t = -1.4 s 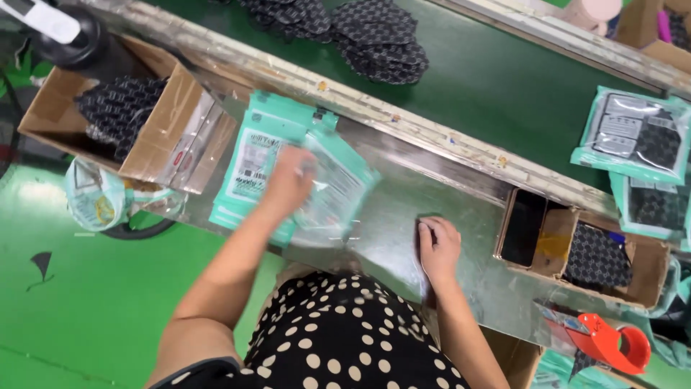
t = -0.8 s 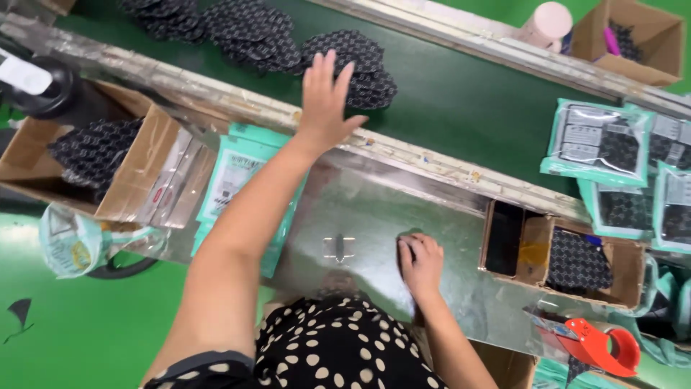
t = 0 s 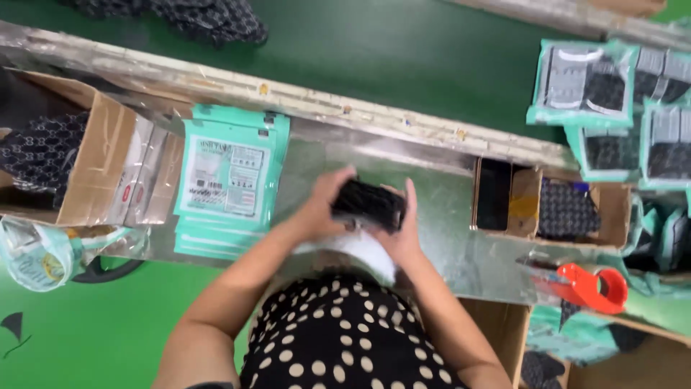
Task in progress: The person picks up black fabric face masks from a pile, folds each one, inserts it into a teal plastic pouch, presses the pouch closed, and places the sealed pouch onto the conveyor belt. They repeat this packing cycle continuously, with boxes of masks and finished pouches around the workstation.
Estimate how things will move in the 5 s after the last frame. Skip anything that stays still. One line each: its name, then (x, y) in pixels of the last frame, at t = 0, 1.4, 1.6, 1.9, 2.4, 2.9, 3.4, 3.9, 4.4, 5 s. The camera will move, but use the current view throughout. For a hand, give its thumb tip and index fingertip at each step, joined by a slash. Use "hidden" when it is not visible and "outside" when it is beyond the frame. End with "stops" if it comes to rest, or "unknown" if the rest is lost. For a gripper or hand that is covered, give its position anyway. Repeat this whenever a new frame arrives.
stack of black patterned masks: (368, 205) (376, 210) (398, 216) (382, 207) (380, 203) (333, 225) (326, 244) (328, 248) (507, 91) (507, 91)
stack of black patterned masks: (211, 18) (211, 18) (211, 18) (211, 18) (211, 18) (211, 18) (211, 18) (211, 18) (211, 18) (380, 193)
teal plastic pouch: (227, 175) (240, 170) (239, 171) (265, 175) (298, 216) (315, 232) (326, 239) (327, 243) (502, 81) (502, 81)
left hand: (358, 233)/(356, 169) (245, 140)/(228, 127) (245, 141)/(230, 135) (290, 171)/(288, 163) (341, 200)/(344, 185) (344, 190)/(342, 191) (358, 206)/(352, 201) (354, 211)/(349, 203) (345, 74)/(322, 23) (356, 212)/(367, 165)
right hand: (365, 221)/(404, 176) (379, 220)/(384, 204) (379, 219)/(385, 203) (371, 224)/(372, 211) (358, 222)/(357, 208) (350, 231)/(347, 218) (366, 218)/(369, 203) (369, 221)/(371, 215) (433, 194)/(429, 183) (384, 210)/(396, 179)

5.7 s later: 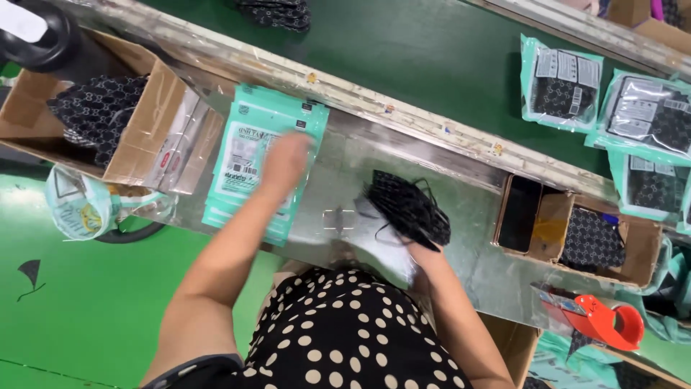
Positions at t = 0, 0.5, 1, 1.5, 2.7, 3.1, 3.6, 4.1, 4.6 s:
stack of black patterned masks: (410, 209) (399, 206) (418, 189) (380, 215) (367, 234) (449, 152) (568, 110) stops
stack of black patterned masks: (273, 13) (273, 13) (273, 13) (273, 13) (273, 13) (273, 13) (389, 51) (405, 200) (412, 208)
teal plastic pouch: (262, 155) (271, 163) (324, 178) (347, 217) (370, 229) (450, 154) (566, 98) stops
left hand: (306, 153)/(310, 142) (282, 136)/(271, 129) (346, 211)/(361, 207) (368, 192)/(366, 191) (378, 206)/(376, 197) (369, 124)/(361, 100) (378, 87)/(387, 70) (381, 228)/(386, 158) (311, 134)/(306, 118)
right hand: (396, 222)/(398, 207) (396, 224)/(395, 208) (394, 212)/(396, 203) (376, 234)/(377, 218) (388, 217)/(393, 214) (454, 193)/(451, 190) (431, 205)/(449, 189) (387, 221)/(416, 189) (398, 218)/(399, 202)

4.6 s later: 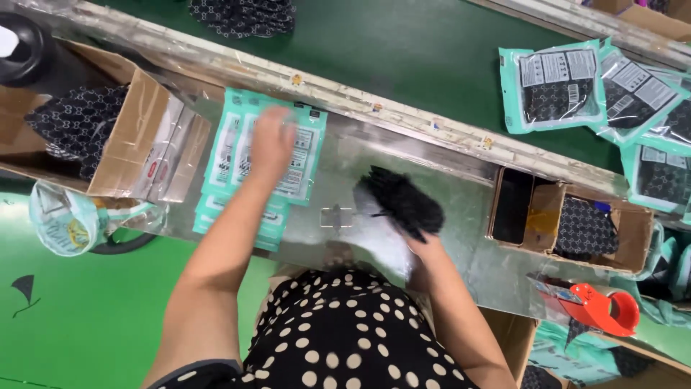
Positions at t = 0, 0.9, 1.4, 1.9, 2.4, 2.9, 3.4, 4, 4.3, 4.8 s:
stack of black patterned masks: (405, 203) (408, 192) (364, 197) (354, 220) (355, 223) (564, 90) stops
stack of black patterned masks: (243, 16) (243, 16) (243, 16) (243, 16) (243, 16) (243, 16) (418, 121) (382, 183) (383, 192) (387, 198)
teal plastic pouch: (281, 151) (335, 179) (337, 215) (358, 216) (357, 218) (558, 76) stops
left hand: (301, 132)/(295, 116) (366, 202)/(367, 194) (361, 176)/(360, 175) (374, 198)/(367, 192) (367, 198)/(367, 192) (343, 67)/(330, 23) (377, 141)/(402, 121) (374, 192)/(368, 150) (362, 230)/(360, 164) (279, 134)/(280, 122)
right hand: (392, 213)/(392, 197) (377, 215)/(377, 204) (372, 223)/(369, 212) (381, 215)/(385, 200) (380, 216)/(383, 210) (429, 194)/(432, 188) (423, 187)/(464, 160) (369, 228)/(398, 179) (373, 220)/(387, 187) (382, 215)/(382, 201)

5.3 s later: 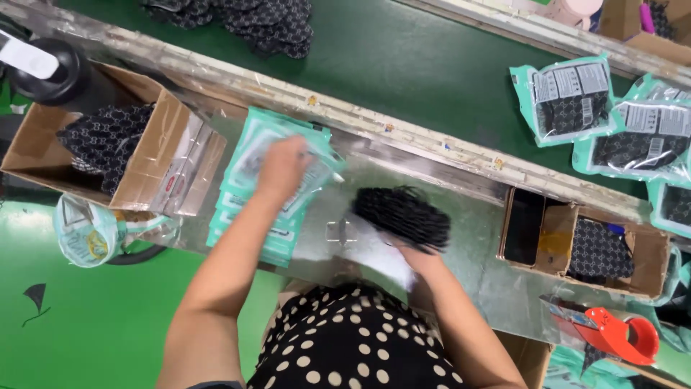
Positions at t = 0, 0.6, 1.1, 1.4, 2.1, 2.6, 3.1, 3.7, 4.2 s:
stack of black patterned masks: (402, 217) (405, 211) (364, 238) (359, 230) (364, 237) (489, 140) (521, 106) stops
stack of black patterned masks: (270, 24) (270, 24) (270, 24) (270, 24) (270, 24) (270, 24) (320, 32) (401, 201) (373, 228)
teal plastic pouch: (286, 162) (352, 213) (355, 239) (363, 225) (367, 233) (480, 139) (513, 93) stops
left hand: (314, 159)/(307, 152) (363, 195)/(362, 175) (377, 207)/(380, 208) (373, 201)/(364, 194) (375, 218)/(368, 211) (322, 96)/(303, 57) (316, 70)/(319, 67) (371, 233)/(381, 180) (333, 185)/(345, 171)
right hand: (393, 233)/(390, 218) (377, 231)/(379, 213) (362, 247)/(362, 233) (383, 235)/(388, 217) (383, 228)/(385, 223) (447, 202)/(441, 193) (413, 217)/(428, 196) (383, 234)/(422, 186) (383, 226)/(389, 204)

